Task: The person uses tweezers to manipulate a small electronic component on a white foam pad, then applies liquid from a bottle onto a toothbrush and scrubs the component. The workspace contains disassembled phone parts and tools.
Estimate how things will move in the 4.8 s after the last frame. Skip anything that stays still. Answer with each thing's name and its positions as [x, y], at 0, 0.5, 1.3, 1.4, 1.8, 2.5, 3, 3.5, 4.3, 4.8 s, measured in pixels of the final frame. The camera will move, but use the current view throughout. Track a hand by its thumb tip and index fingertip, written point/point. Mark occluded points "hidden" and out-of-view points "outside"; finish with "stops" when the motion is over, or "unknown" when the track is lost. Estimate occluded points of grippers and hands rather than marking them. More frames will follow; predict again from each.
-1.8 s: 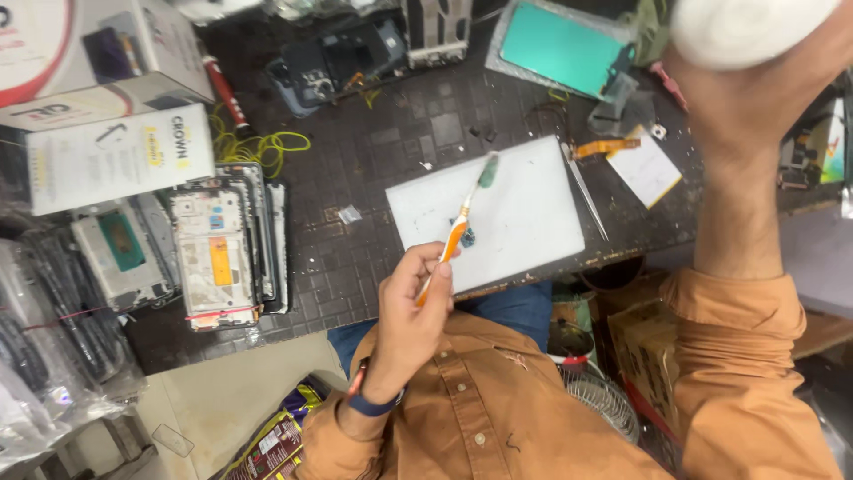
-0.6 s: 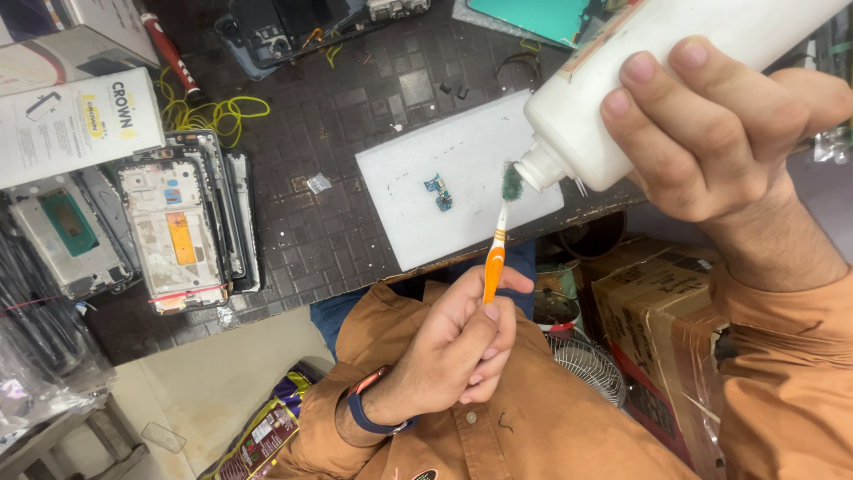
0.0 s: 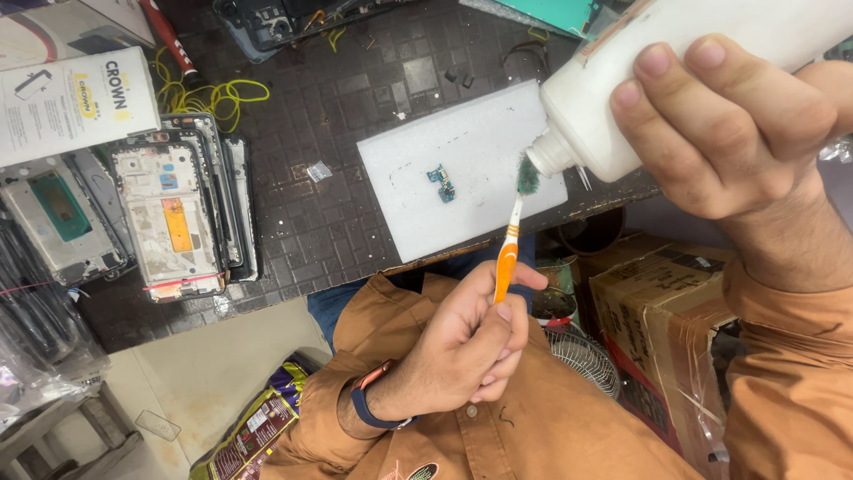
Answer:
orange and white toothbrush: [510, 240] [505, 237] [507, 236] [511, 237] [503, 235] [500, 236] [502, 238] [504, 236] [506, 234] [539, 250]
white plastic bottle: [673, 69] [669, 80] [675, 83] [659, 85] [634, 93] [630, 90] [625, 97] [632, 95] hidden hidden
left hand: [512, 310]/[541, 285] [508, 307]/[535, 279] [508, 303]/[536, 277] [510, 306]/[538, 279] [506, 307]/[534, 280] [505, 308]/[533, 280] [507, 309]/[534, 280] [509, 308]/[536, 279] [509, 301]/[534, 276] [530, 323]/[554, 296]
right hand: [622, 102]/[619, 80] [632, 101]/[628, 85] [661, 76]/[636, 106] [633, 66]/[624, 100] [601, 99]/[605, 110] [619, 105]/[615, 98] [621, 110]/[620, 101] [655, 101]/[636, 100] unknown

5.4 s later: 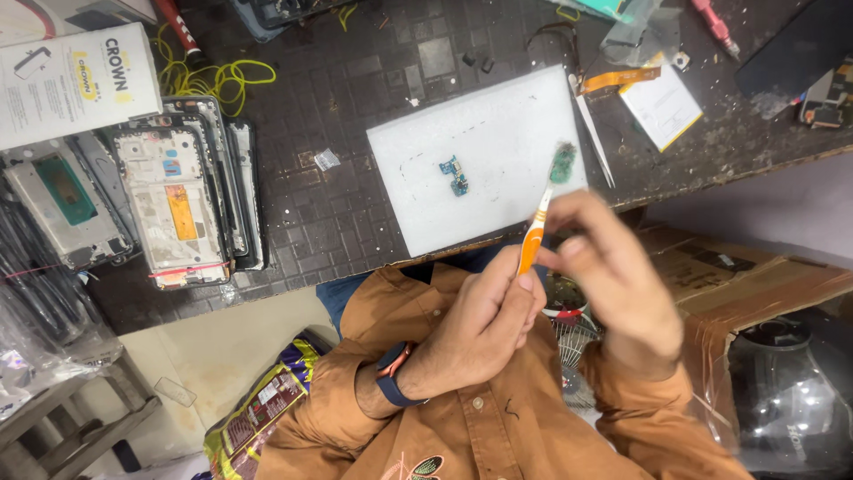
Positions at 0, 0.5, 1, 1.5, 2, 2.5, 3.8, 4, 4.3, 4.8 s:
orange and white toothbrush: [536, 229] [611, 209] [554, 230] [506, 250] [473, 234] [474, 227] [469, 236] [479, 264] [483, 266] [472, 240]
small blue circuit board: [454, 176] [454, 176] [458, 184] [430, 192] [437, 199] [451, 216] [451, 226] [437, 218] [449, 226] [452, 232]
left hand: [533, 277]/[551, 273] [483, 200]/[454, 158] [471, 178]/[458, 172] [417, 161]/[461, 168] [413, 161]/[476, 175] [418, 170]/[473, 201] [389, 184]/[461, 220] [382, 176]/[449, 210] [414, 173]/[463, 209] [414, 188]/[459, 220]
right hand: [563, 225]/[543, 203] [603, 216]/[576, 228] [548, 225]/[532, 231] [499, 255]/[505, 203] [483, 271]/[467, 210] [493, 288]/[477, 232] [496, 299]/[480, 248] [495, 296]/[477, 240] [499, 296]/[484, 243] [494, 305]/[478, 251]

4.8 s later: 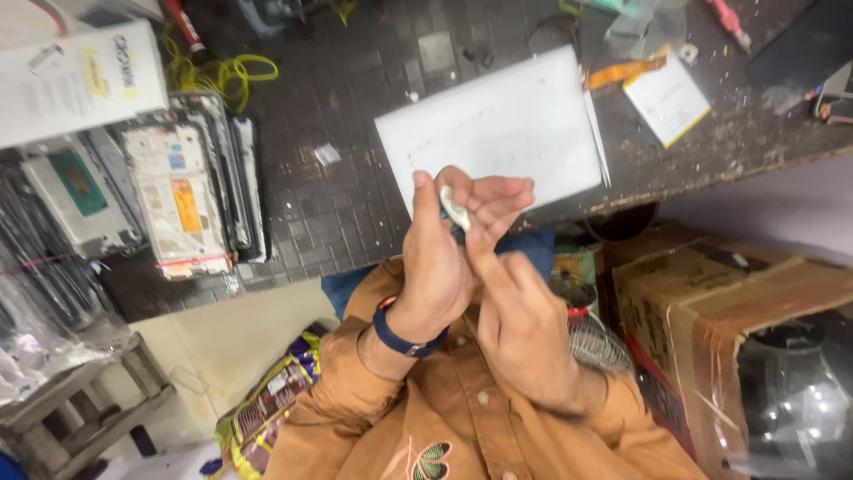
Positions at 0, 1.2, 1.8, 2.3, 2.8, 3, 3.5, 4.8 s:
orange and white toothbrush: [473, 236] [472, 268] [529, 279] [519, 279] [491, 255] [483, 253] [485, 235] [487, 269]
small blue circuit board: [454, 228] [444, 220] [447, 219] [475, 209] [466, 221] [454, 211] [461, 220] [461, 225]
left hand: [416, 184]/[460, 215] [404, 172]/[452, 203] [415, 181]/[452, 206] [445, 184]/[476, 170] [412, 194]/[497, 183] [398, 189]/[488, 179] [426, 197]/[490, 182] [441, 213]/[479, 198]
right hand: [495, 301]/[478, 246] [497, 310]/[480, 255] [529, 312]/[540, 261] [521, 305]/[526, 259] [502, 293]/[489, 240] [505, 294]/[489, 242] [503, 298]/[490, 243] [502, 302]/[484, 250]

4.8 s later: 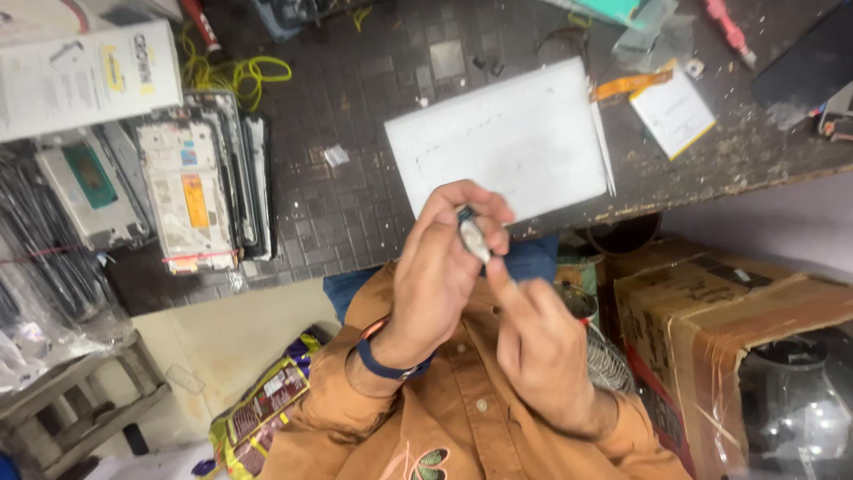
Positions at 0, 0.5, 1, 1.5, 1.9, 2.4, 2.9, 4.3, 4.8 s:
orange and white toothbrush: [492, 267] [507, 247] [500, 265] [543, 276] [507, 245] [512, 271] [504, 264] [549, 248] [582, 255]
small blue circuit board: [468, 221] [484, 234] [473, 227] [466, 211] [483, 205] [484, 215] [472, 216] [490, 230] [509, 240]
left hand: [448, 209]/[486, 195] [476, 228]/[505, 183] [471, 224]/[503, 171] [453, 201]/[479, 150] [473, 201]/[503, 151] [476, 209]/[505, 160] [457, 210]/[478, 158] [476, 221]/[492, 167] [496, 237]/[523, 191]
right hand: [505, 300]/[489, 247] [511, 287]/[507, 237] [517, 302]/[508, 253] [539, 307]/[548, 263] [517, 298]/[513, 249] [522, 304]/[517, 254] [521, 313]/[512, 262] [497, 253]/[524, 234] [520, 261]/[537, 240]

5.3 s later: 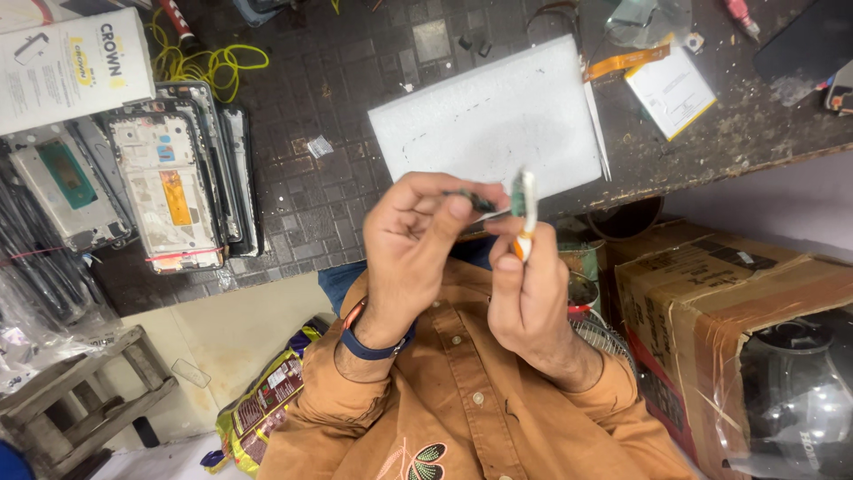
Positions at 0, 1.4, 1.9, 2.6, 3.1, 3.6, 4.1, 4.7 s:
orange and white toothbrush: [525, 236] [491, 203] [485, 208] [493, 218] [493, 209] [491, 192] [495, 206] [495, 215]
small blue circuit board: [473, 201] [474, 184] [462, 178] [451, 181] [471, 187] [471, 173] [465, 177] [471, 171]
left hand: [459, 201]/[469, 187] [466, 177]/[478, 163] [457, 169]/[469, 157] [448, 173]/[458, 164] [468, 174]/[476, 165] [467, 167]/[478, 160] [464, 171]/[471, 162] [463, 169]/[470, 158]
right hand: [503, 249]/[502, 224] [485, 220]/[497, 157] [481, 216]/[493, 141] [482, 223]/[496, 159] [483, 202]/[491, 133] [479, 192]/[488, 119] [451, 135]/[460, 14] [483, 223]/[492, 154]

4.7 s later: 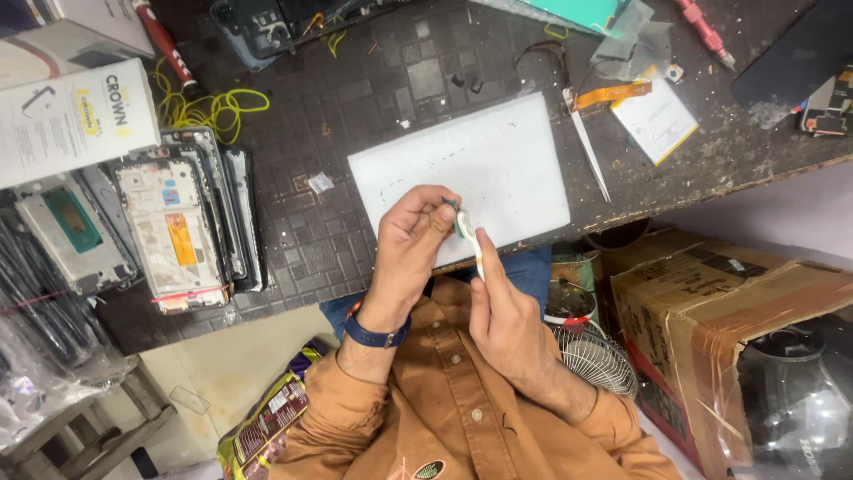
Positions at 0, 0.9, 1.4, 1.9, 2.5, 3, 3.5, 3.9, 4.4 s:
orange and white toothbrush: [478, 259] [486, 245] [496, 249] [497, 267] [484, 268] [489, 269] [478, 244] [481, 249] [486, 259]
right hand: [468, 266]/[472, 203] [487, 266]/[500, 211] [488, 255]/[500, 191] [491, 275]/[494, 217] [477, 276]/[476, 218] [485, 277]/[484, 218] [472, 250]/[473, 191] [477, 260]/[481, 205] [485, 276]/[488, 225]

